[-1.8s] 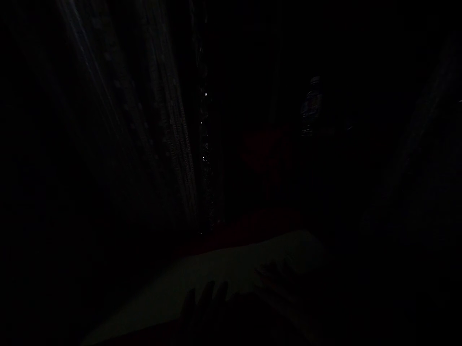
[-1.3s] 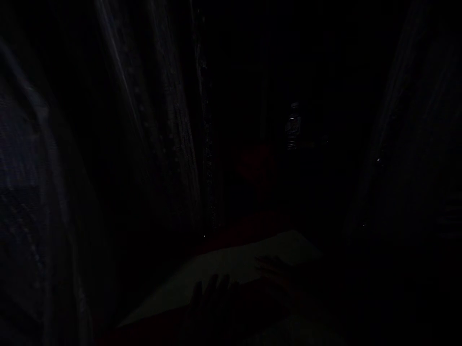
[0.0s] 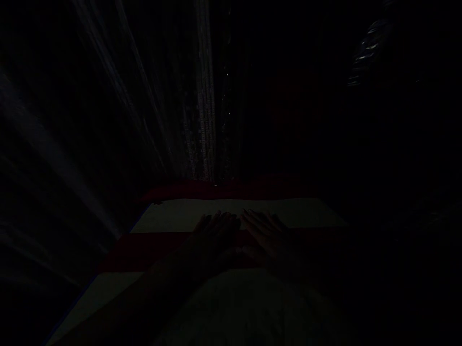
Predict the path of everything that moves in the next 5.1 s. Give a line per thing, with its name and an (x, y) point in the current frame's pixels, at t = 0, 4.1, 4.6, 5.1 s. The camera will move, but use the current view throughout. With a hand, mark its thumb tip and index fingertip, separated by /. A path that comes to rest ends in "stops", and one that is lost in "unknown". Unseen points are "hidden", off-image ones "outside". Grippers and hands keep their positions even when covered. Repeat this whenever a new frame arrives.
left hand: (240, 255)/(237, 223) (243, 258)/(243, 224) (236, 254)/(240, 224) (222, 229)/(227, 220)
right hand: (244, 252)/(240, 222) (245, 243)/(240, 216) (243, 251)/(239, 223) (250, 238)/(245, 218)

